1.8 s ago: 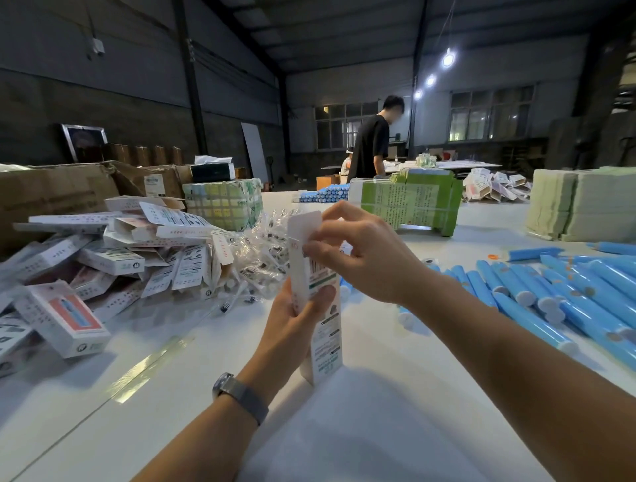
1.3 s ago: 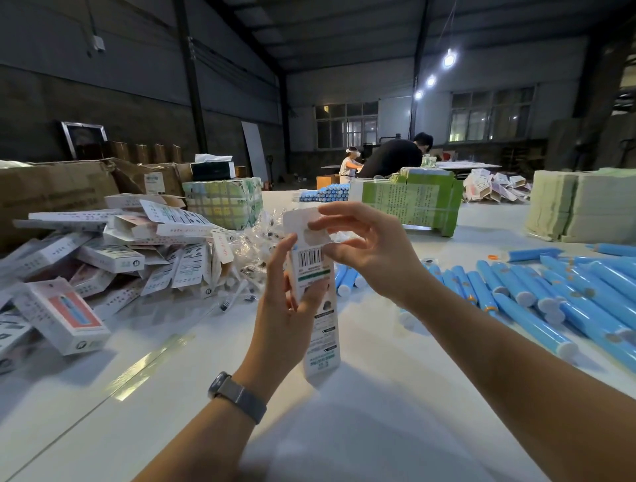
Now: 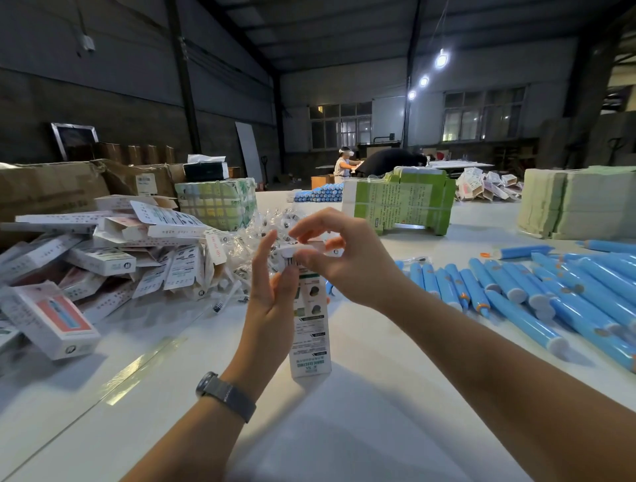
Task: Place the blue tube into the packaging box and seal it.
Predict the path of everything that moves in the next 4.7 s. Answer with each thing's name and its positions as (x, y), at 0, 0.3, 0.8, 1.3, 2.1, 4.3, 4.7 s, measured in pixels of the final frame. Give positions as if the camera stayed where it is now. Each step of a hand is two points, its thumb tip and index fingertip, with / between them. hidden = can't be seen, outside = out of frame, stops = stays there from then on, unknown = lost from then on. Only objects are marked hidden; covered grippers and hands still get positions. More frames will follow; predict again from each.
left hand: (291, 263)/(282, 226) (295, 265)/(287, 237) (291, 264)/(292, 243) (292, 263)/(290, 228) (288, 266)/(289, 239) unknown
right hand: (292, 254)/(289, 237) (288, 253)/(292, 247) (295, 253)/(290, 248) (298, 237)/(299, 241) (305, 260)/(293, 241) unknown

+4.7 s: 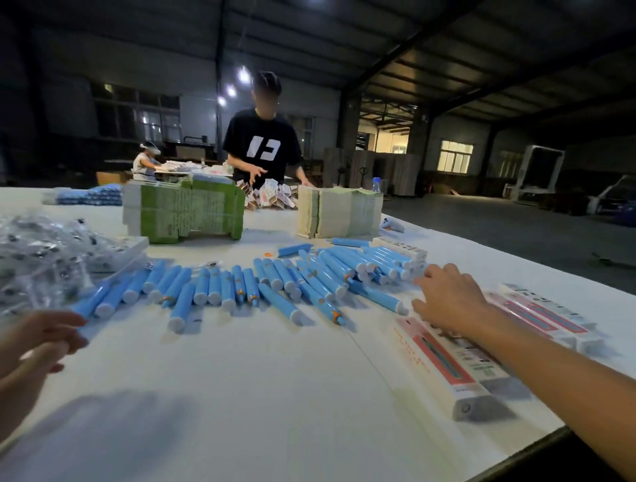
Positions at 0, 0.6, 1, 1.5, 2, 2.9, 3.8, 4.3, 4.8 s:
white and pink toothbrush box: outside outside outside outside (16, 288) (36, 331) (43, 317) (38, 315) (21, 320)
blue tube: (183, 305) (183, 305) (183, 305) (183, 305) (183, 305) (196, 279) (116, 192) (77, 207) (52, 243)

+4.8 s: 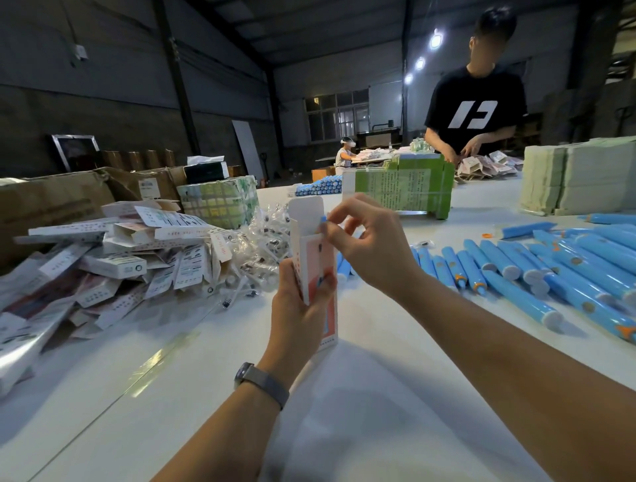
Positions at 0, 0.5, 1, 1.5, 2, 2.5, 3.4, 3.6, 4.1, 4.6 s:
white and pink toothbrush box: (316, 280) (222, 261) (224, 258) (279, 255) (329, 265) (330, 283) (328, 290) (326, 287) (326, 291) (330, 296)
wrapped toothbrush head: hidden hidden hidden (314, 198) (349, 202) (330, 230) hidden hidden hidden hidden
left hand: (327, 274)/(312, 270) (243, 260)/(221, 270) (249, 262)/(223, 268) (302, 269)/(279, 267) (344, 284)/(318, 274) (347, 277)/(324, 263) (315, 263)/(299, 227) (315, 261)/(296, 223) (311, 262)/(298, 220) (309, 252)/(312, 234)
right hand: (324, 223)/(329, 229) (264, 284)/(258, 272) (258, 276)/(264, 282) (338, 185)/(329, 182) (356, 161)/(346, 158) (333, 227)/(329, 226) (327, 241)/(323, 223) (324, 240)/(329, 206) (320, 243)/(327, 218) (323, 243)/(337, 230)

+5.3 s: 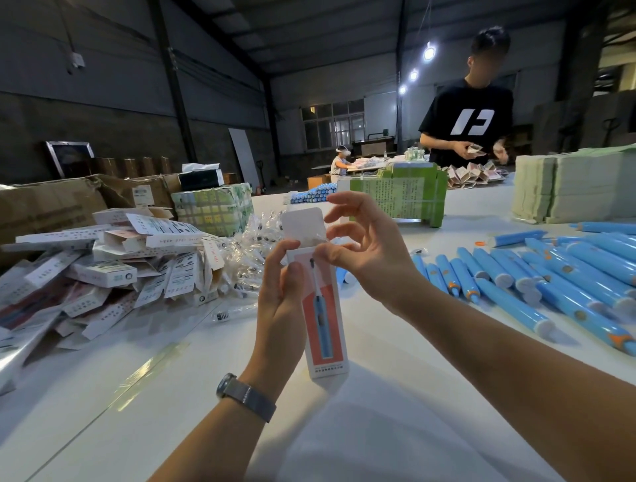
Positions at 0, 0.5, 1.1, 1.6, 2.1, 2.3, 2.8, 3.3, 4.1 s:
left hand: (296, 261)/(306, 241) (299, 264)/(304, 240) (301, 265)/(302, 245) (301, 266)/(306, 243) (306, 269)/(301, 237) (308, 269)/(302, 234) (305, 268)/(301, 228) (304, 268)/(309, 239) (309, 268)/(312, 236)
right hand: (314, 246)/(325, 206) (316, 250)/(321, 247) (313, 247)/(318, 247) (320, 248)/(315, 244) (317, 241)/(314, 242) (315, 242)/(315, 241) (319, 241)/(317, 239) (320, 238)/(322, 245) (312, 245)/(310, 245)

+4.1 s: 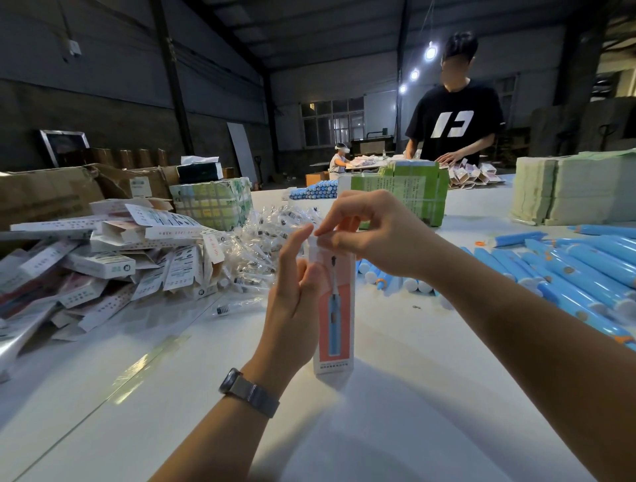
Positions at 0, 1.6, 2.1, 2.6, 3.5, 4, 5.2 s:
white and pink toothbrush box: (334, 306) hidden outside hidden hidden hidden hidden
white and pink toothbrush box: hidden hidden hidden hidden (225, 258) (315, 282) (319, 305)
blue tube: (439, 280) (439, 280) (439, 280) (439, 280) (439, 280) (439, 280) (460, 307)

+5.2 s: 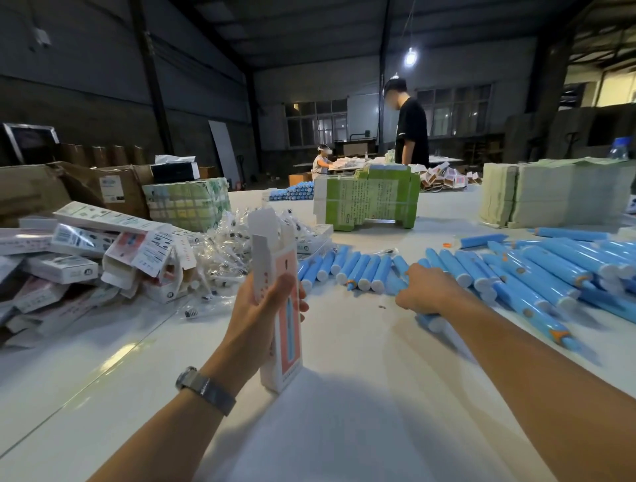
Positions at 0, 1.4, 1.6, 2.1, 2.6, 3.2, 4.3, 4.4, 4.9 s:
white and pink toothbrush box: (279, 306) (286, 311) (273, 312) (198, 289) (225, 292) (263, 287) (266, 297) (269, 297) (274, 306)
blue tube: (422, 306) (300, 226) hidden hidden hidden hidden hidden hidden hidden
wrapped toothbrush head: hidden hidden hidden hidden (272, 287) (269, 209) (274, 237) hidden hidden
left hand: (296, 277)/(292, 267) (258, 258)/(314, 291) (253, 255)/(304, 286) (170, 247)/(214, 252) (249, 266)/(243, 257) (308, 290)/(276, 255) (293, 287)/(286, 265) (290, 279)/(287, 266) (253, 251)/(260, 246)
right hand: (407, 294)/(413, 278) (279, 237)/(298, 195) (281, 236)/(287, 237) (225, 315)/(216, 304) (259, 265)/(256, 225) (264, 234)/(270, 183) (269, 238)/(282, 251) (272, 236)/(286, 256) (267, 258)/(266, 226)

